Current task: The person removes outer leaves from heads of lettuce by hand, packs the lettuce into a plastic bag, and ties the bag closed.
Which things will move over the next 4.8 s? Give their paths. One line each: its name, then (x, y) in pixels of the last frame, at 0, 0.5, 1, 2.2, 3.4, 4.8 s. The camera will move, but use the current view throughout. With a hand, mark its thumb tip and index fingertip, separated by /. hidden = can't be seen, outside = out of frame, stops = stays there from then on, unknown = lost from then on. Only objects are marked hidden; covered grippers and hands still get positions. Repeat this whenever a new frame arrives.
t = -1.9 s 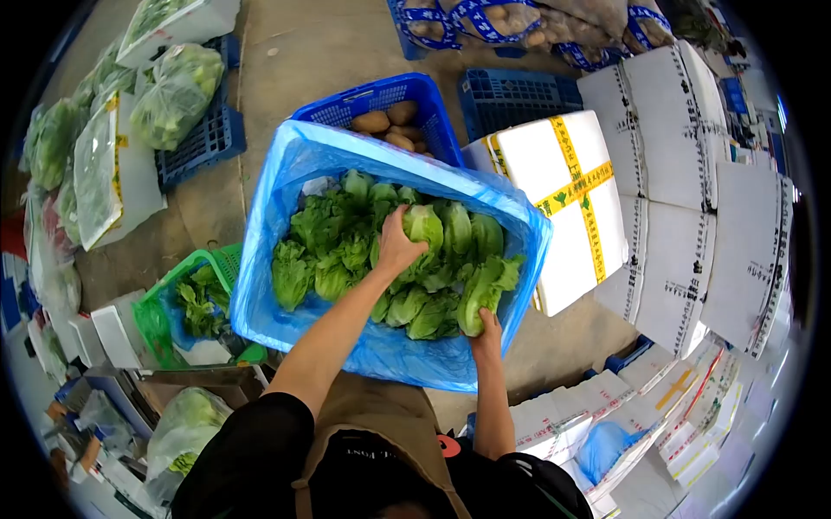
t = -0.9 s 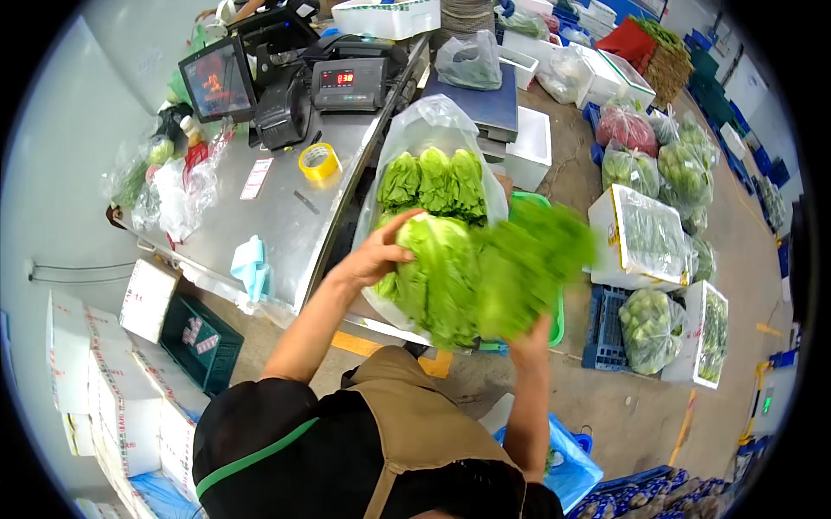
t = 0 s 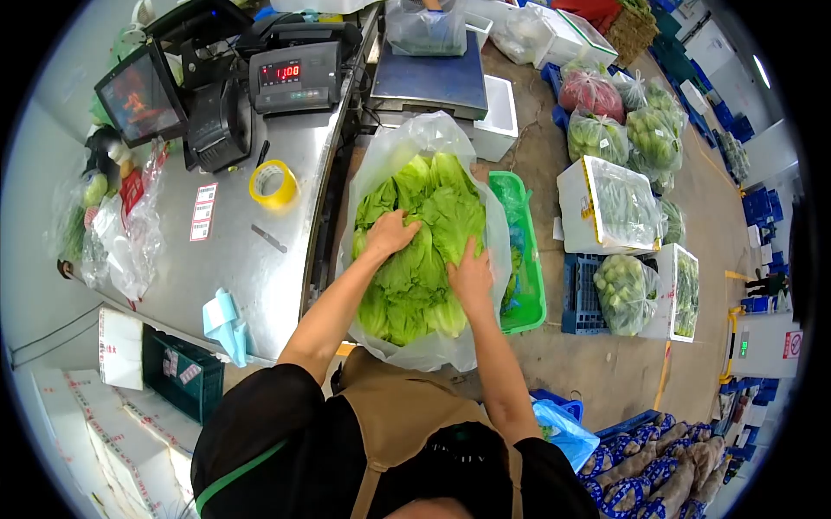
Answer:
head of green lettuce: hidden hidden hidden (517, 503) outside (334, 334)
left hand: (418, 227)/(404, 212) (395, 227)/(390, 227) (309, 273)/(311, 262) (533, 393)/(537, 388) (585, 491)/(591, 482) (299, 325)/(326, 302)
right hand: (444, 261)/(475, 237) (389, 279)/(424, 247) (415, 303)/(429, 276) (515, 495)/(512, 509) outside (341, 253)/(352, 234)

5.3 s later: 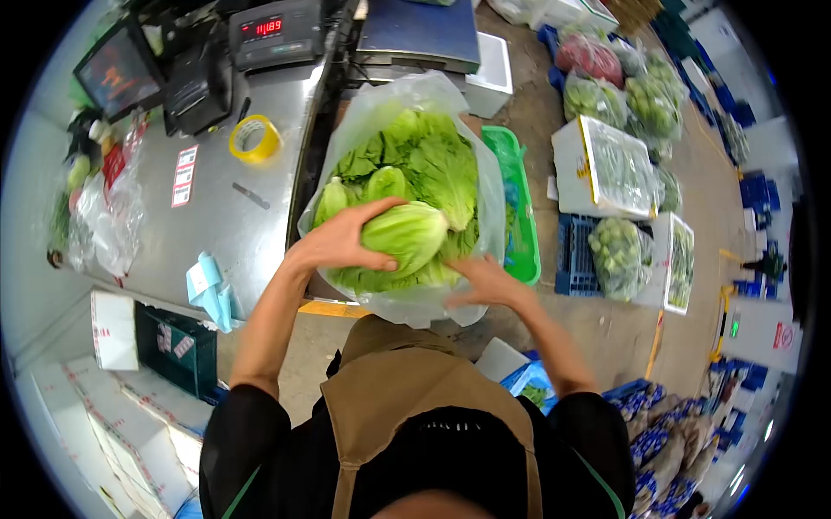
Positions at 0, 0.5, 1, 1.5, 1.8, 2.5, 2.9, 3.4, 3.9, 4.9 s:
translucent plastic bag: (405, 201) (421, 212) (436, 233) (393, 206) (398, 210) (396, 208) (400, 212) (399, 235) (405, 224) (388, 201)
head of green lettuce: (404, 236) (473, 272) (463, 258) hidden hidden hidden hidden hidden hidden hidden
head of green lettuce: hidden hidden hidden (527, 400) (513, 383) (517, 411) (564, 418) (538, 300) (439, 249) hidden
left hand: (392, 270)/(403, 202) (460, 267)/(492, 274) (461, 248)/(482, 237) (477, 223)/(473, 201) (462, 250)/(448, 231) (428, 273)/(410, 250) (413, 307)/(405, 278) (464, 376)/(474, 353) (465, 368)/(473, 355) (459, 257)/(423, 230)
right hand: (454, 292)/(451, 264) (513, 336)/(516, 332) (483, 338)/(489, 332) (526, 398)/(522, 401) (517, 372)/(510, 383) (515, 417)/(511, 411) (557, 434)/(560, 411) (545, 336)/(528, 292) (432, 275)/(468, 234) (528, 418)/(536, 422)

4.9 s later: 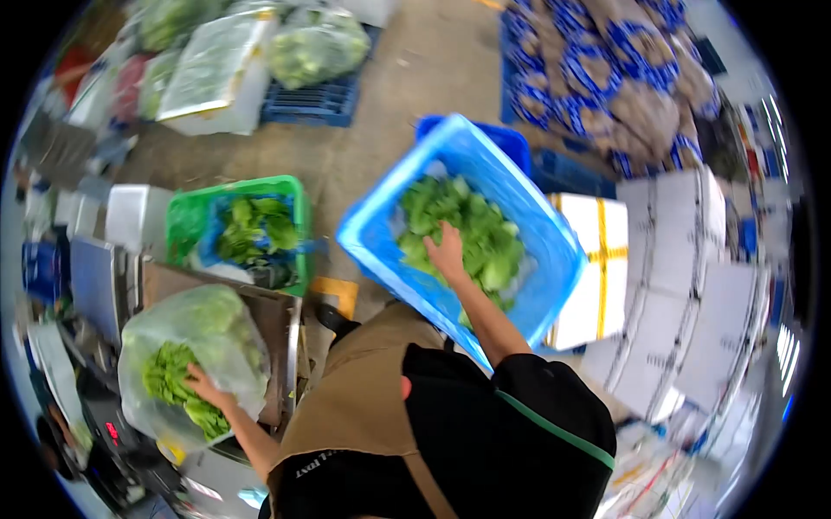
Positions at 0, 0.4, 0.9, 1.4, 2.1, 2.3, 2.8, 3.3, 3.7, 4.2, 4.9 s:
translucent plastic bag: (195, 366) (190, 370) (193, 365) (201, 352) (207, 346) (210, 349) (196, 370) stops
head of green lettuce: (500, 269) (506, 256) (506, 259) (228, 259) (212, 416) (214, 410) stops
bunch of lettuce heads: hidden hidden hidden hidden hidden hidden hidden (481, 243) (483, 225) (488, 222) (494, 223)
left hand: (188, 364)/(185, 375) (183, 374)/(190, 378) (209, 414)/(210, 417) (235, 428)/(228, 425) (229, 441)/(220, 435) (225, 440)/(218, 434) (189, 415)/(175, 413) (432, 240)/(424, 240) (441, 247)/(432, 244) (440, 260)/(435, 260) (487, 249)/(465, 240)
right hand: (425, 240)/(441, 223) (482, 275)/(515, 266) (503, 268)/(517, 257) (304, 269)/(275, 224) (238, 416)/(209, 415) (228, 409)/(201, 402) (271, 306)/(260, 292) (461, 270)/(491, 274) (454, 246)/(490, 246) (465, 245)/(495, 246) (478, 256)/(500, 258)

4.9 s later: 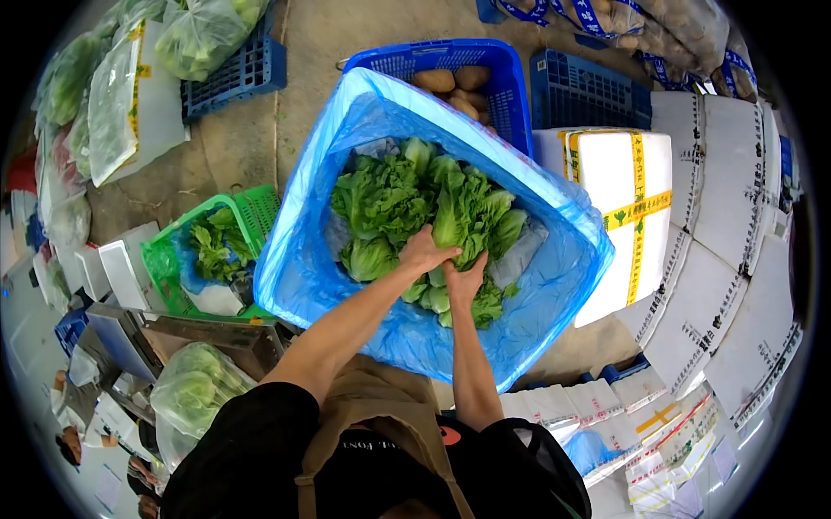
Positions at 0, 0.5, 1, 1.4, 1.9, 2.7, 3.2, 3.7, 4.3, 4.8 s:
bunch of lettuce heads: (462, 218) (418, 249) (151, 437) (209, 432) (209, 410) (209, 431) stops
bunch of lettuce heads: (480, 302) (480, 302) (480, 302) (480, 302) (480, 302) (480, 302) (480, 302) (472, 292) (470, 287) (476, 278)
left hand: (459, 253)/(430, 233) (353, 314)/(359, 298) outside/(190, 504) (225, 479)/(223, 470) (224, 454)/(225, 446) (219, 462)/(215, 458) (169, 472)/(165, 465) (225, 417)/(224, 406) (463, 302)/(440, 265) (456, 292)/(442, 272)
right hand: (449, 259)/(486, 248) (465, 304)/(459, 283) (168, 489)/(137, 463) (203, 461)/(181, 450) (201, 453)/(191, 434) (205, 479)/(189, 479) (445, 309)/(479, 292) (434, 283)/(480, 285) (486, 303)/(476, 305) (491, 299)/(487, 298)

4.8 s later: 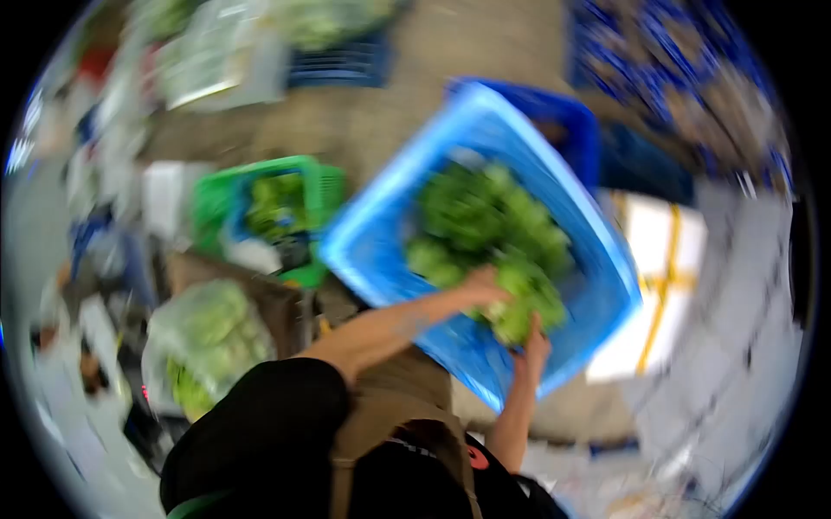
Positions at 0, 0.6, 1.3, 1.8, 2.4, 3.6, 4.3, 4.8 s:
bunch of lettuce heads: (522, 298) (143, 410) (173, 362) (167, 379) (169, 387) (184, 369) stops
left hand: (509, 300)/(498, 283) (177, 435)/(164, 428) (184, 403)/(177, 396) (141, 373)/(150, 372) (143, 372)/(156, 372) (119, 389)/(122, 382) (166, 408)/(162, 397) (434, 322)/(436, 309)
right hand: (537, 315)/(530, 316) (163, 402)/(134, 370) (159, 349)/(154, 331) (163, 371)/(146, 351) (164, 376)/(149, 364) (177, 361)/(165, 348) (230, 316)/(237, 296) (498, 300)/(514, 289)

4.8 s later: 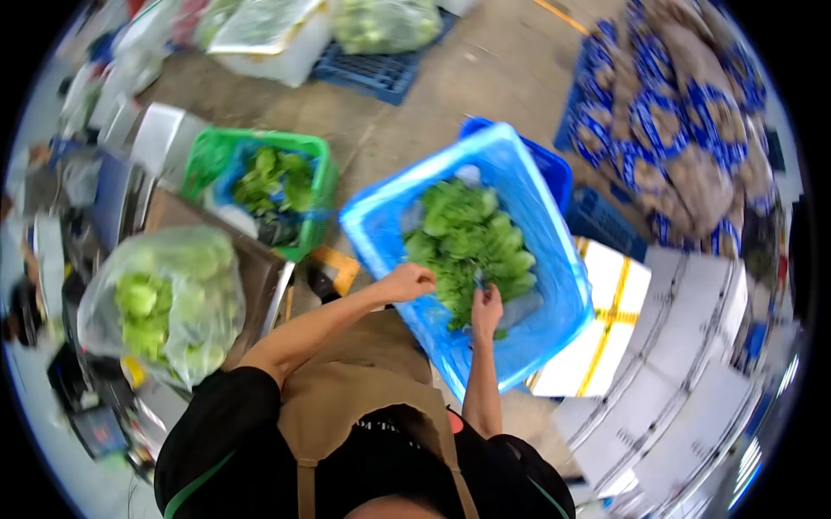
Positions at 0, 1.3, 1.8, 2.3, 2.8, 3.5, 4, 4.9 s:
translucent plastic bag: (162, 305) (162, 305) (162, 305) (162, 305) (162, 305) (162, 305) (150, 320) (135, 329)
bunch of lettuce heads: (451, 221) (467, 214) (529, 209) (498, 295) (305, 274) (113, 321) (125, 293) (115, 308)
left hand: (434, 289)/(433, 281) (464, 193)/(448, 190) (505, 216)/(510, 176) (485, 288)/(483, 239) (209, 315)/(212, 237) (105, 352)/(108, 340) (98, 327)/(98, 333) (68, 309)/(69, 305)
right hand: (477, 291)/(491, 285) (487, 229)/(475, 242) (566, 260)/(541, 235) (554, 306)/(538, 276) (435, 274)/(375, 215) (89, 301)/(95, 302) (106, 288)/(106, 277) (102, 326)/(91, 307)

